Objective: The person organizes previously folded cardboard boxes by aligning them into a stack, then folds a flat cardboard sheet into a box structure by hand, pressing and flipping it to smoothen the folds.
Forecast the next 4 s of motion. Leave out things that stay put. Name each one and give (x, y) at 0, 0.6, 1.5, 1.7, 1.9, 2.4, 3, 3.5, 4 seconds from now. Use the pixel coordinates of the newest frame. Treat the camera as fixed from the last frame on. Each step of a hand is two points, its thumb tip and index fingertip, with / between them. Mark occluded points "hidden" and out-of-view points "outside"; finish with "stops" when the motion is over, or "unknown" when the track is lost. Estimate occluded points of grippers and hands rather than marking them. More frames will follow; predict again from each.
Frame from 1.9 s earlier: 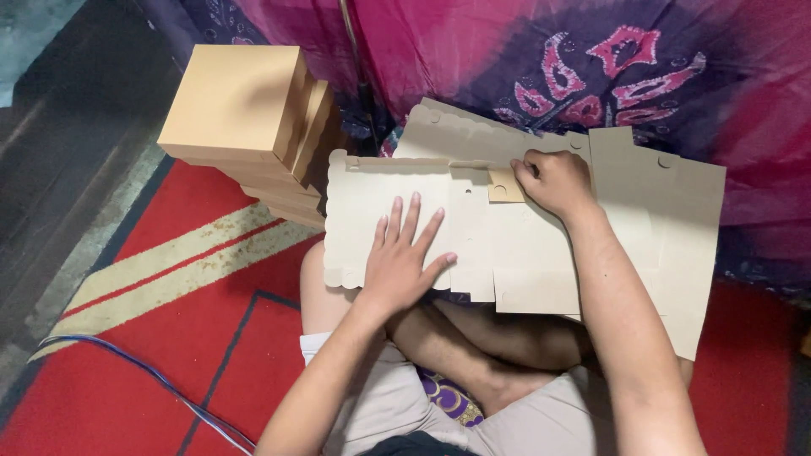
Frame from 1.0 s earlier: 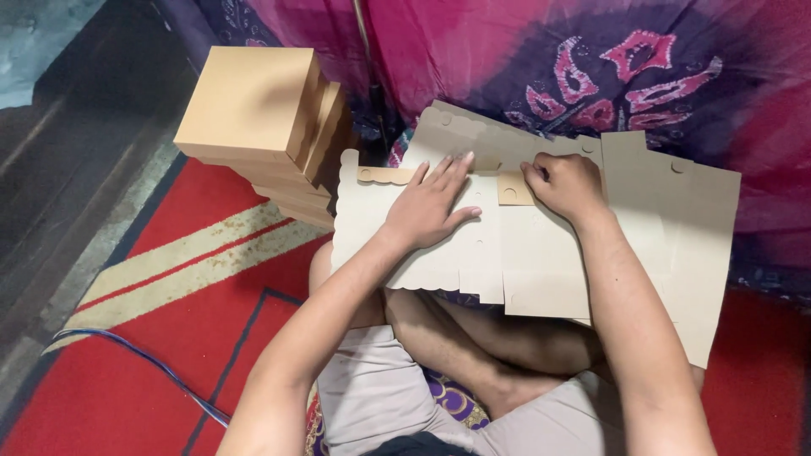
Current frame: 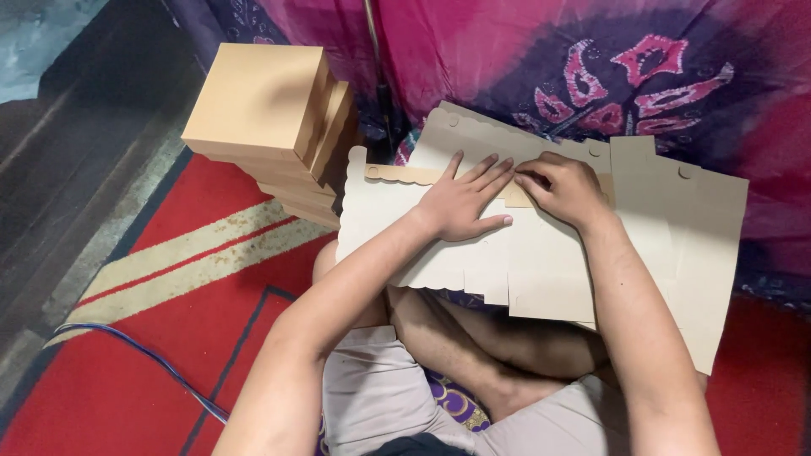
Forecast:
left hand: (515, 219)/(513, 174) (514, 218)/(508, 177) (450, 211)/(416, 173) (451, 211)/(417, 175) (450, 211)/(417, 175) (485, 215)/(465, 175) (488, 212)/(476, 175) stops
right hand: (518, 177)/(516, 167) (518, 177)/(514, 168) (519, 177)/(515, 165) (519, 182)/(499, 168) (528, 195)/(492, 183) (524, 193)/(487, 180) (526, 189)/(491, 182) (524, 182)/(494, 179) (521, 184)/(494, 177)

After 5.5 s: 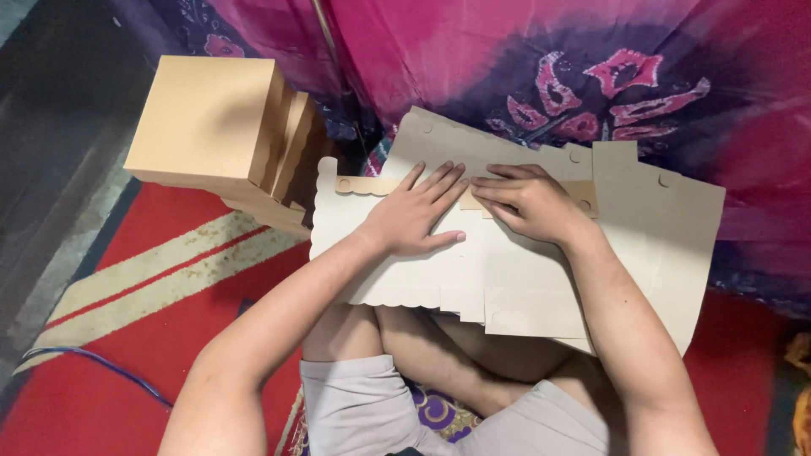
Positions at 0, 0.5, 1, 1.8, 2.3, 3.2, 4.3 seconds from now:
right hand: (488, 206)/(472, 194) (476, 205)/(465, 180) (484, 195)/(469, 168) (513, 175)/(510, 142) (553, 187)/(530, 143) (543, 182)/(517, 149) (562, 185)/(532, 152)

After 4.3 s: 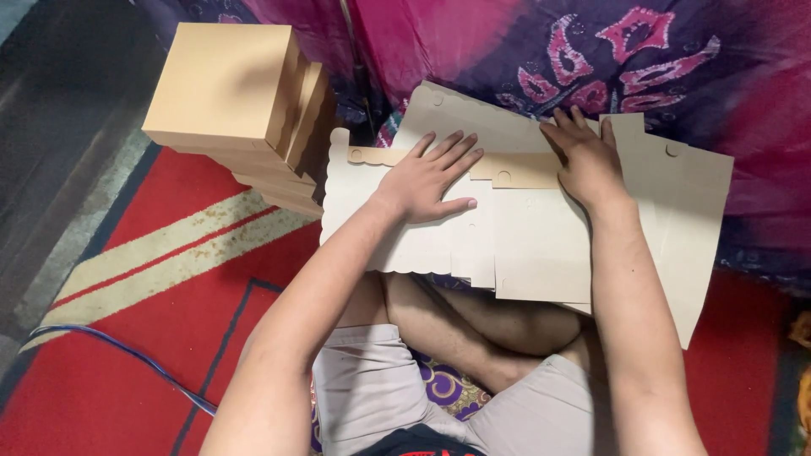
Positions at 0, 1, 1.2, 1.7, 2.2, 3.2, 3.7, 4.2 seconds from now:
left hand: (479, 204)/(481, 154) (479, 204)/(479, 153) (480, 198)/(478, 152) (479, 195)/(477, 150) (477, 197)/(477, 150) (478, 197)/(478, 151) (473, 201)/(475, 167) (436, 187)/(443, 178)
right hand: (570, 158)/(540, 125) (532, 174)/(497, 153) (520, 170)/(489, 158) (577, 154)/(553, 158) (529, 165)/(514, 164) (603, 173)/(602, 156) (618, 172)/(629, 134) (591, 181)/(587, 145)

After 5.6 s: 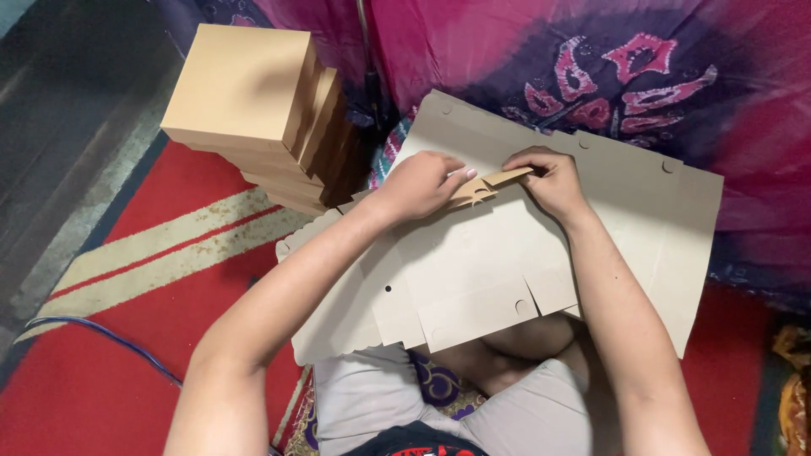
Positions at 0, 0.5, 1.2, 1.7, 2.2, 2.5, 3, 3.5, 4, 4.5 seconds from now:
left hand: (470, 172)/(468, 169) (489, 184)/(489, 162) (494, 192)/(498, 174) (490, 189)/(495, 177) (487, 187)/(489, 176) (487, 187)/(489, 176) (488, 187)/(488, 176) (487, 189)/(489, 175) (490, 192)/(491, 176) (487, 195)/(491, 179)
right hand: (512, 176)/(503, 167) (524, 181)/(506, 169) (510, 179)/(506, 172) (509, 170)/(513, 165) (511, 160)/(523, 160) (499, 170)/(510, 171) (498, 169)/(509, 173) (500, 167)/(507, 173) (513, 191)/(511, 188) (539, 323)/(526, 281)

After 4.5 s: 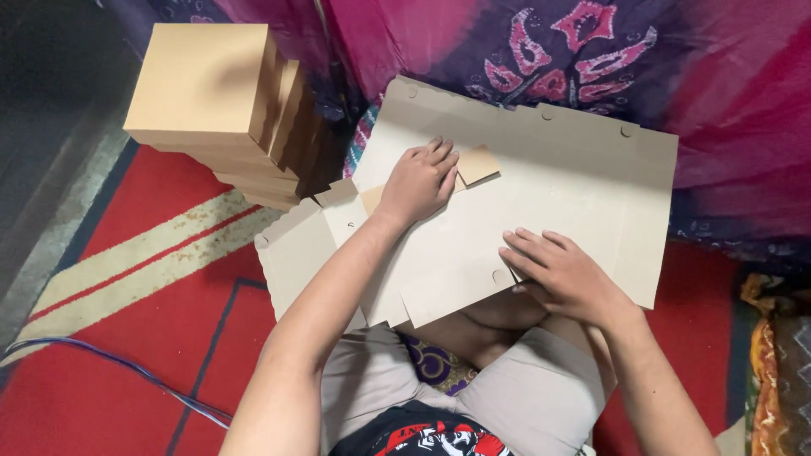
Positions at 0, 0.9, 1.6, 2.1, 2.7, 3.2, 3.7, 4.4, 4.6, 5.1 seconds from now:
right hand: (516, 287)/(501, 249) (458, 215)/(469, 174) (480, 211)/(495, 171) (497, 219)/(522, 168) (498, 238)/(525, 158) (487, 242)/(499, 159) (521, 235)/(536, 153) (491, 279)/(473, 231) (478, 311)/(465, 242) (483, 274)/(471, 266)

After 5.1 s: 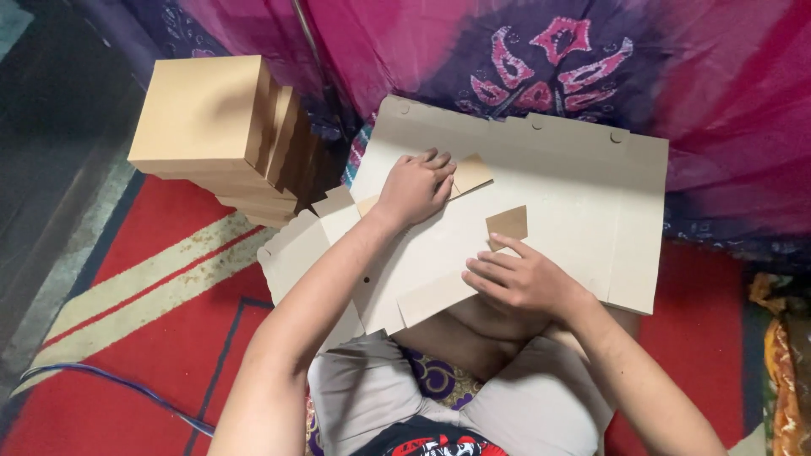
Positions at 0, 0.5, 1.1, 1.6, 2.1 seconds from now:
die-cut cardboard box sheet: (397, 256) (414, 231) (417, 216) stops
left hand: (452, 178)/(459, 170) (478, 192)/(482, 181) (463, 218)/(452, 177) (457, 244)/(453, 187) (458, 251)/(456, 189)
right hand: (480, 285)/(469, 277) (514, 200)/(514, 196) (480, 206)/(482, 172) (513, 198)/(527, 159) (536, 199)/(559, 148)

